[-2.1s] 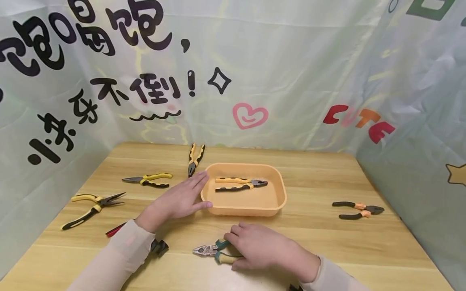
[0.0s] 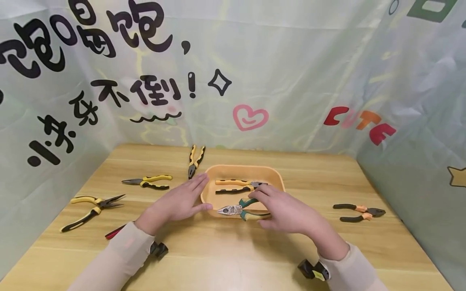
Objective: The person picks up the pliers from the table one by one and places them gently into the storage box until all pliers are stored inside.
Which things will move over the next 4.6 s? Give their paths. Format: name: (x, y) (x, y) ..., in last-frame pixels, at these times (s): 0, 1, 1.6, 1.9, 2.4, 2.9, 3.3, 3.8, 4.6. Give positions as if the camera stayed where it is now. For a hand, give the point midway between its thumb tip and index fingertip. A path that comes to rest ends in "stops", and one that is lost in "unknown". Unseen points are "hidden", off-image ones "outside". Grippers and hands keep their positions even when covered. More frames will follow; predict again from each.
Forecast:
green and beige pliers: (243, 210) (245, 191) (241, 193) (240, 196) (238, 198) stops
right hand: (257, 210) (258, 193) (254, 193) (251, 197) (249, 198) (249, 201) (250, 204) (249, 204) (247, 203)

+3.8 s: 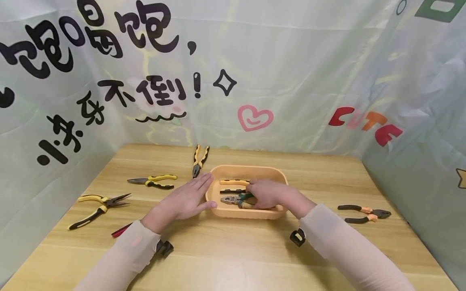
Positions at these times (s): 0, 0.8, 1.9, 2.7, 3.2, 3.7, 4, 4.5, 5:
right hand: (253, 204) (251, 203) (253, 194) (262, 188) (271, 181) (279, 182) (285, 182) unknown

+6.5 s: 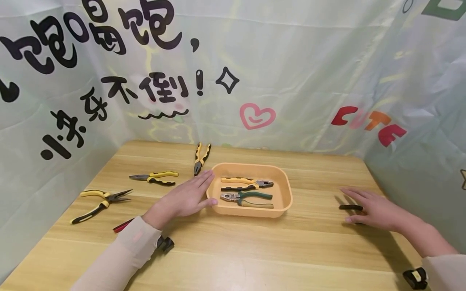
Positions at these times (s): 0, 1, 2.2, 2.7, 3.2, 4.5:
black and orange pliers: (359, 212) (366, 214) (362, 211) (359, 210) (355, 209) (348, 200)
right hand: (348, 206) (364, 217) (359, 217) (355, 215) (353, 213) (349, 206)

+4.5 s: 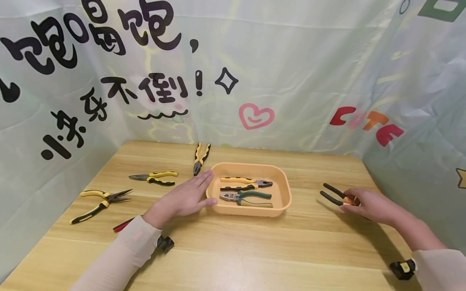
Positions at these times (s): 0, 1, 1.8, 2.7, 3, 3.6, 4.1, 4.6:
black and orange pliers: (346, 199) (330, 186) (314, 179) (293, 175) (285, 173) (278, 174) (272, 174) (265, 174)
right hand: (347, 205) (333, 193) (318, 186) (296, 180) (287, 179) (280, 178) (274, 177) (267, 177)

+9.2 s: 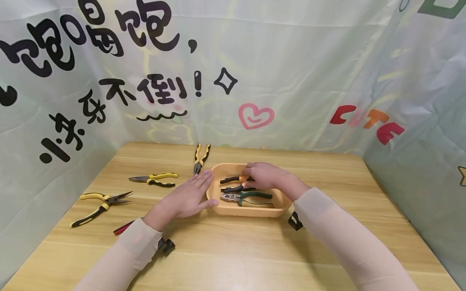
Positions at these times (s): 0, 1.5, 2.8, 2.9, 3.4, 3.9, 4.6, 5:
right hand: (247, 183) (255, 181) (268, 183) (270, 182) (276, 184) (280, 187) (283, 190) (286, 194)

